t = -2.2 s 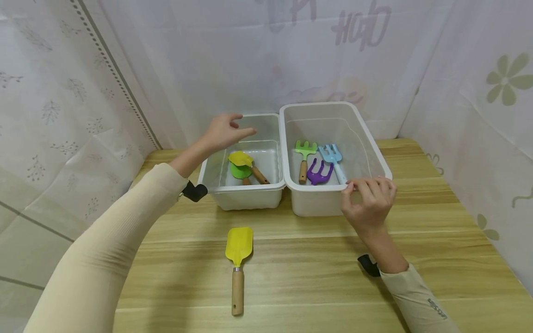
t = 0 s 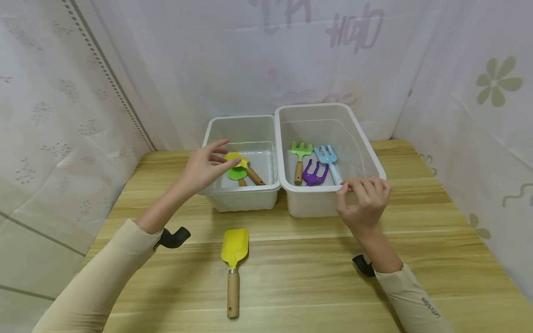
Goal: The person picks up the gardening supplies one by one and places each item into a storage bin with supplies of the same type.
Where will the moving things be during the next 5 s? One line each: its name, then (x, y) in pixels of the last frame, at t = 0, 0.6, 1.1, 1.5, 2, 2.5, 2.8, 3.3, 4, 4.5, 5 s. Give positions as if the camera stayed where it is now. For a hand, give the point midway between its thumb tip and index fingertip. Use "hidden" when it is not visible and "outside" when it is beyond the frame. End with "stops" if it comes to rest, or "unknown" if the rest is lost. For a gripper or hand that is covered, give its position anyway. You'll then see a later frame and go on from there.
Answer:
left hand: (226, 150) (226, 169) (226, 198) (227, 209) (228, 217) (227, 220) (230, 227) (231, 231) (229, 241) (229, 246) (236, 246)

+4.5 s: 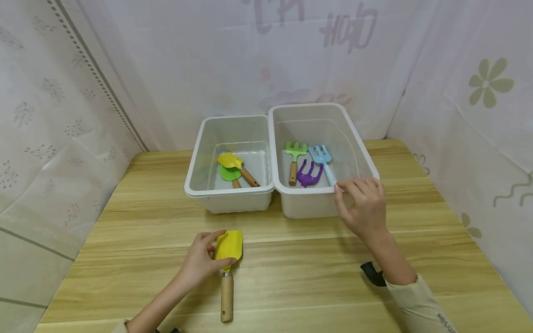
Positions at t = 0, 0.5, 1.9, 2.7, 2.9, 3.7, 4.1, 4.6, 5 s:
yellow shovel with wooden handle: (227, 270) (228, 270) (229, 259) (233, 259) (232, 258) (231, 256) (230, 253) (230, 245) (230, 240)
left hand: (223, 248) (229, 248) (223, 236) (227, 234) (226, 233) (226, 231) (225, 226) (226, 219) (225, 213)

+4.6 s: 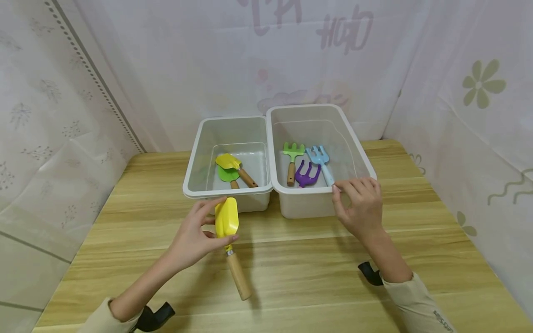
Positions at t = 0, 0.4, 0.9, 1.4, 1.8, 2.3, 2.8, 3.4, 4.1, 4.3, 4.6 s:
yellow shovel with wooden handle: (229, 245) (229, 240) (226, 232) (223, 224) (218, 214) (217, 204) (216, 197) (218, 188) (220, 179) (220, 176) (221, 173)
left hand: (224, 219) (224, 214) (222, 206) (218, 196) (213, 188) (214, 178) (213, 171) (215, 162) (216, 154) stops

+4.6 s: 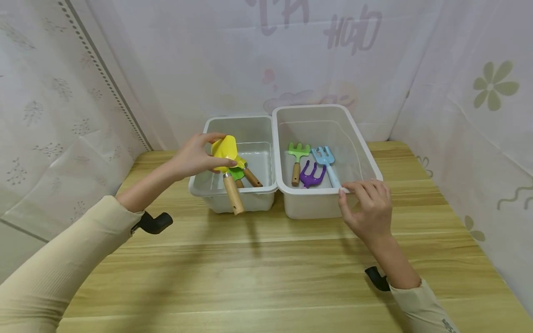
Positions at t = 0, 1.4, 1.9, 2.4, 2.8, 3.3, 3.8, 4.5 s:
yellow shovel with wooden handle: (227, 172) (230, 162) (232, 158) (235, 155) (240, 151) (240, 149) (256, 171) (256, 171)
left hand: (223, 149) (226, 141) (227, 138) (230, 135) (233, 131) (233, 128) (232, 122) unknown

